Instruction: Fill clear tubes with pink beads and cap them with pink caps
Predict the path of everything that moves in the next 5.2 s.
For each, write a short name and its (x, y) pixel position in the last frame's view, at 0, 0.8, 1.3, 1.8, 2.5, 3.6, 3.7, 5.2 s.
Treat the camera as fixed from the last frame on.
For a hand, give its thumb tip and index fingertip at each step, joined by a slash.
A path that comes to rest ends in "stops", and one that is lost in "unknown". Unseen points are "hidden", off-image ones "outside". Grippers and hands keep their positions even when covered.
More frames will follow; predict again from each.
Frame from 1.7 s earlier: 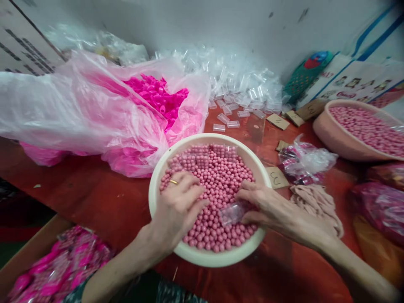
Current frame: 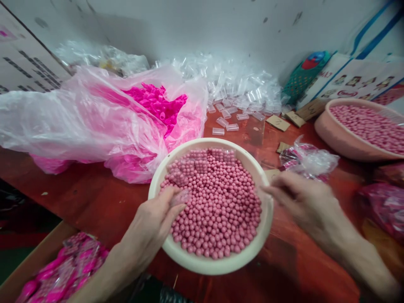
clear plastic tube: (264, 193) (233, 181) (219, 175) (232, 176) (219, 164) (216, 156) (215, 153) (215, 152)
clear plastic tube: (181, 198) (200, 184) (211, 176) (205, 176) hidden hidden hidden (210, 189)
left hand: (184, 202)/(185, 198) (198, 190)/(201, 194) (209, 181)/(208, 184) (203, 185)/(206, 178) (202, 183)/(210, 170) (201, 187)/(208, 172) (205, 186)/(209, 174) (208, 194)/(212, 189)
right hand: (266, 189)/(274, 195) (249, 187)/(235, 176) (224, 178)/(225, 186) (234, 181)/(237, 187) (222, 169)/(223, 173) (218, 165)/(217, 163) (219, 166)/(217, 160) (224, 196)/(223, 198)

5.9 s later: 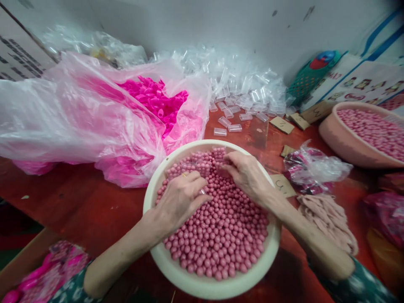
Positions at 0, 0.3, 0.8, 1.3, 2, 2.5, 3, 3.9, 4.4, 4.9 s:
clear plastic tube: (203, 192) (206, 193) (212, 196) (239, 182) (224, 196) (223, 197) (217, 200) (230, 203) (223, 204) (223, 209)
left hand: (208, 194)/(206, 191) (202, 202)/(206, 196) (206, 199)/(213, 188) (204, 210)/(212, 198) (221, 208)/(222, 198) (221, 202)/(226, 194) (210, 205)/(218, 195) (227, 210)/(233, 209) (224, 204)/(225, 201) (223, 213)/(227, 204)
right hand: (225, 165)/(224, 168) (227, 172)/(220, 169) (221, 201)/(218, 202) (236, 187)/(240, 188) (222, 207)/(216, 200) (228, 206)/(227, 201) (239, 213)/(223, 202) (229, 214)/(225, 194) (238, 208)/(234, 195) (230, 214)/(226, 207)

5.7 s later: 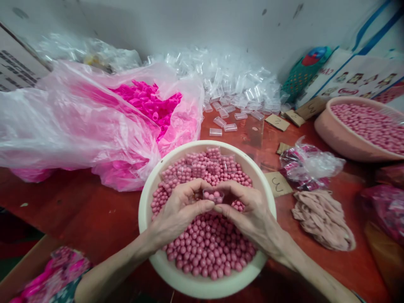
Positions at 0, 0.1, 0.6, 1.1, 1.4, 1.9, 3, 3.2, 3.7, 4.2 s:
clear plastic tube: (213, 196) (212, 196) (212, 207) (212, 214) (212, 202) (208, 189) (212, 171) stops
left hand: (216, 201)/(217, 193) (216, 201)/(218, 195) (216, 208)/(219, 206) (215, 217)/(220, 216) (212, 208)/(217, 201) (206, 198)/(212, 182) (206, 199)/(213, 199) (205, 200)/(211, 200) (205, 194)/(213, 195) (222, 127)/(221, 123)
right hand: (217, 204)/(212, 189) (217, 207)/(210, 189) (228, 200)/(229, 198) (220, 224)/(225, 219) (225, 204)/(222, 190) (214, 192)/(212, 192) (217, 177)/(218, 182) (222, 173)/(220, 177) (249, 144)/(255, 129) (224, 131)/(225, 124)

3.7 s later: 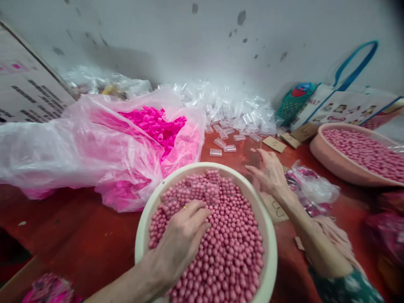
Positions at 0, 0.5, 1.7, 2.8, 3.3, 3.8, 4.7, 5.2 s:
bunch of clear plastic tubes: (229, 123) (229, 123) (229, 131) (229, 146) (228, 160) (241, 165) (242, 165) (245, 166)
left hand: (204, 219)/(213, 221) (222, 149)/(221, 144) (218, 132)/(217, 126) (213, 117)/(211, 114) (229, 133)/(229, 130) (227, 157)/(228, 154) (218, 163)/(217, 161) (214, 157)/(213, 154)
right hand: (247, 167)/(253, 153) (224, 152)/(226, 146) (240, 125)/(243, 122) (258, 123)/(261, 121) (234, 127)/(236, 125) (235, 152)/(236, 148) unknown

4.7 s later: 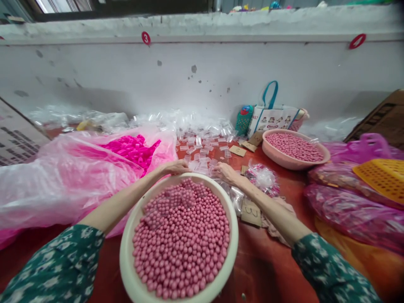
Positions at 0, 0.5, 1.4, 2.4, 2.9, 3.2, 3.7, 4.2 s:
clear plastic tube: hidden hidden (169, 235) (175, 238) (182, 228) (187, 222) hidden hidden
clear plastic tube: hidden (219, 163) hidden hidden hidden (203, 214) (200, 216) (200, 212)
left hand: (192, 173)/(192, 172) (188, 169)/(188, 167) (173, 248)/(174, 228) (170, 236)/(170, 246) (182, 235)/(189, 233) (188, 229)/(194, 226) (167, 255)/(180, 249) (171, 235)/(174, 244)

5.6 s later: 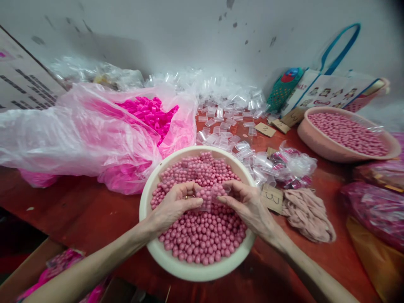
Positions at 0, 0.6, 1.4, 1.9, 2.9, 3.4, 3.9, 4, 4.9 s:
clear plastic tube: (203, 198) (199, 203) (193, 188) (189, 187) (191, 176) (195, 178) hidden hidden hidden
clear plastic tube: (218, 192) (214, 200) (210, 182) (205, 184) (201, 177) (202, 181) hidden hidden hidden
left hand: (207, 202)/(207, 194) (209, 218)/(212, 199) (204, 196)/(202, 185) (200, 194)/(200, 183) (185, 182)/(187, 178) (187, 182)/(187, 179) (210, 192)/(214, 191) (209, 194)/(213, 191) outside
right hand: (221, 197)/(219, 190) (213, 210)/(211, 196) (215, 188)/(215, 171) (213, 187)/(214, 172) (208, 183)/(203, 183) (242, 172)/(238, 167) unknown

